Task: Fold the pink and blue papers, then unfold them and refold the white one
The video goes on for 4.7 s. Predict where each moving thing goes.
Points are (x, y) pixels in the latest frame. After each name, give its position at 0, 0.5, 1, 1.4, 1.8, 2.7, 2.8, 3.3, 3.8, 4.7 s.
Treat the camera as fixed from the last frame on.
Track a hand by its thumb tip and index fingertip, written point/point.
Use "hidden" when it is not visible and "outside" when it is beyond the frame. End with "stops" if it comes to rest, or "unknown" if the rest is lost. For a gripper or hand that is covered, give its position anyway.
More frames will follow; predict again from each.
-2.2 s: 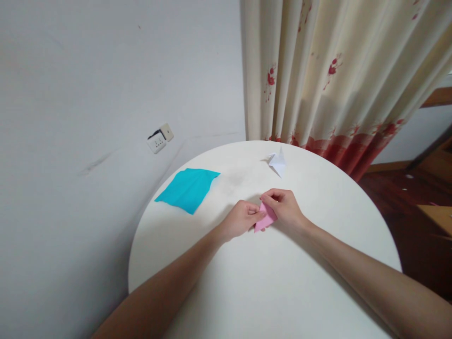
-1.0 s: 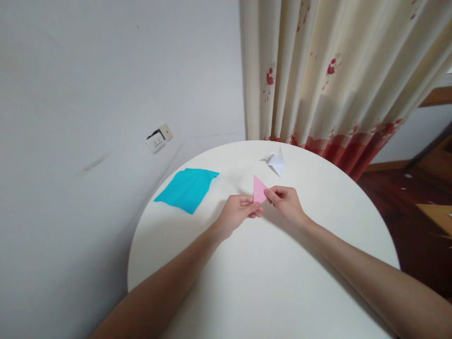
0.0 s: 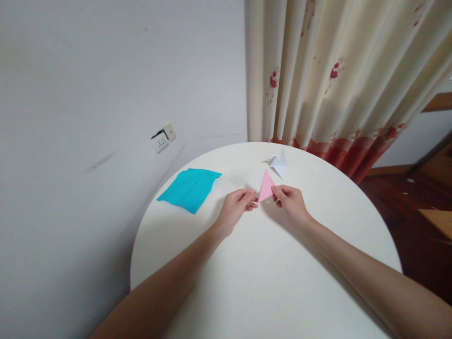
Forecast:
pink origami paper: (267, 187) (257, 199) (254, 205) (261, 195) (262, 197) (264, 199) (264, 200) (262, 202) (260, 197) (262, 196)
left hand: (257, 193)/(258, 199) (260, 195)/(260, 204) (250, 187)/(253, 195) (261, 193)/(269, 196) (262, 196)/(268, 190) (262, 199)/(264, 190) (262, 199)/(263, 189) (259, 200)/(261, 192) (253, 196)/(261, 191) (265, 201)/(264, 204)
right hand: (271, 186)/(273, 198) (262, 195)/(264, 207) (260, 200)/(264, 212) (265, 193)/(267, 203) (264, 192)/(268, 198) (264, 195)/(265, 196) (264, 198)/(263, 195) (266, 199)/(263, 198) (266, 196)/(259, 192) (263, 196)/(264, 202)

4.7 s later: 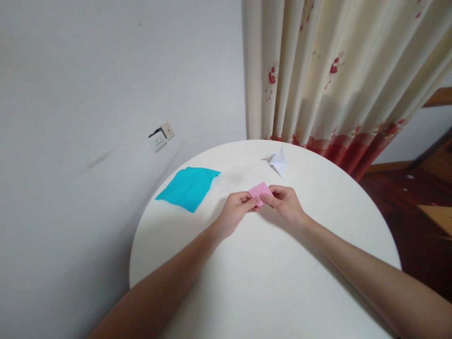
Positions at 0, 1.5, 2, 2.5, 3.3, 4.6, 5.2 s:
left hand: (263, 199)/(263, 202) (260, 195)/(258, 186) (258, 196)/(256, 187) (256, 195)/(255, 188) (257, 194)/(252, 180) (257, 196)/(256, 189) (259, 198)/(262, 197)
right hand: (261, 195)/(263, 201) (264, 189)/(266, 186) (268, 187)/(268, 186) (265, 191)/(264, 189) (266, 190)/(267, 191) (265, 191)/(264, 192) (268, 196)/(260, 186)

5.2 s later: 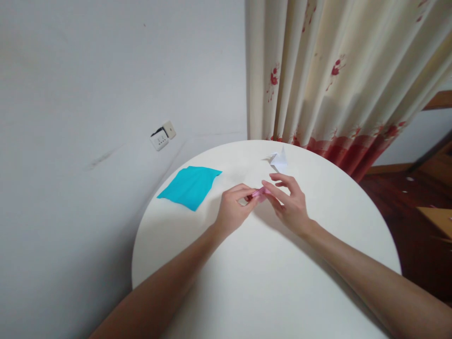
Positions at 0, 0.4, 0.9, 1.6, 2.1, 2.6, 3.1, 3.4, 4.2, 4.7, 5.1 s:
pink origami paper: (261, 194) (261, 192) (259, 193) (261, 198) (262, 198) (264, 199) (261, 198) (261, 198) (262, 200) (252, 190) (263, 196)
left hand: (261, 196)/(264, 195) (263, 198)/(264, 192) (257, 191)/(262, 194) (261, 195)/(265, 199) (263, 196)/(265, 200) (265, 198)/(268, 198) (260, 193)/(263, 197) (260, 193)/(263, 196) (261, 194)/(264, 197) (245, 184)/(249, 188) (260, 192)/(263, 196)
right hand: (270, 194)/(262, 184) (267, 197)/(263, 187) (266, 196)/(262, 187) (263, 196)/(264, 198) (263, 194)/(265, 198) (265, 193)/(266, 199) (263, 195)/(263, 189) (263, 195)/(263, 198) (264, 195)/(261, 201) (268, 191)/(266, 192) (264, 195)/(263, 197)

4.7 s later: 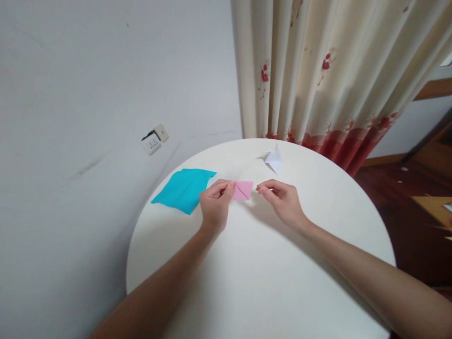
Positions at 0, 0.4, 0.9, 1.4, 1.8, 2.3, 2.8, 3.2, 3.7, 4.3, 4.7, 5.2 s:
pink origami paper: (242, 190) (253, 196) (253, 197) (253, 197) (255, 201) (256, 199) (254, 197) (254, 198) (255, 205) stops
left hand: (235, 185)/(239, 189) (250, 192)/(253, 196) (249, 193)/(253, 195) (250, 190)/(251, 193) (254, 192)/(253, 200) (254, 194)/(256, 198) (252, 193)/(253, 195) (257, 199)/(256, 197) (255, 196)/(255, 204) (253, 196)/(253, 205) (253, 196)/(253, 202) (251, 194)/(253, 200)
right hand: (259, 190)/(257, 192) (254, 196)/(253, 197) (258, 191)/(256, 200) (259, 187)/(260, 200) (256, 190)/(255, 199) (252, 196)/(256, 204) (253, 199)/(258, 206) (255, 194)/(259, 200) (254, 196)/(259, 205) stops

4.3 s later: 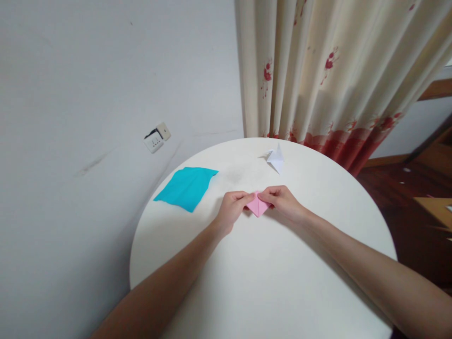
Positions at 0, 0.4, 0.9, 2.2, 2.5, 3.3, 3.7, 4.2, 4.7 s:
pink origami paper: (258, 204) (257, 203) (256, 202) (256, 179) (252, 181) (251, 186) (252, 191) stops
left hand: (257, 195)/(256, 203) (256, 194)/(256, 201) (255, 192)/(256, 199) (242, 181)/(241, 182) (245, 183)/(242, 173) (252, 191)/(248, 179) (245, 190)/(249, 180) (242, 189)/(247, 186) (243, 189)/(248, 185)
right hand: (257, 194)/(262, 203) (258, 194)/(262, 203) (257, 192)/(262, 203) (278, 175)/(275, 178) (270, 181)/(267, 183) (257, 194)/(258, 185) (262, 192)/(259, 190) (267, 195)/(265, 194) (267, 195)/(265, 194)

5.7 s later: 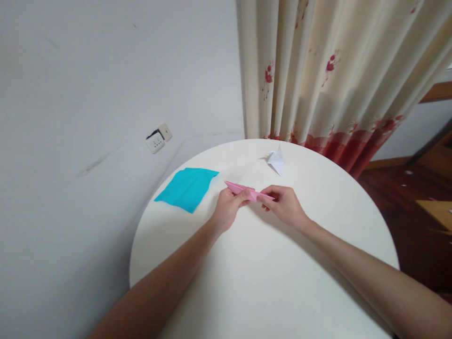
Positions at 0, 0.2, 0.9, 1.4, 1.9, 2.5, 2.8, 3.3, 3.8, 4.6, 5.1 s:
pink origami paper: (250, 193) (251, 193) (252, 198) (252, 197) (253, 192) (254, 192) (253, 193) (258, 189) (252, 194) (254, 203) (255, 205)
left hand: (251, 190)/(252, 190) (252, 191)/(251, 190) (237, 180)/(238, 180) (239, 193)/(245, 185) (244, 186)/(243, 185) (250, 191)/(244, 186) (250, 191)/(244, 188) (243, 181)/(241, 180) (251, 189)/(249, 181) (244, 189)/(241, 183) (246, 192)/(245, 195)
right hand: (258, 197)/(258, 198) (260, 195)/(261, 199) (257, 201)/(262, 209) (257, 201)/(257, 207) (259, 195)/(258, 188) (260, 194)/(260, 188) (259, 196)/(261, 189) (262, 193)/(264, 192) (260, 195)/(259, 196) (272, 190)/(270, 198) (266, 221)/(262, 208)

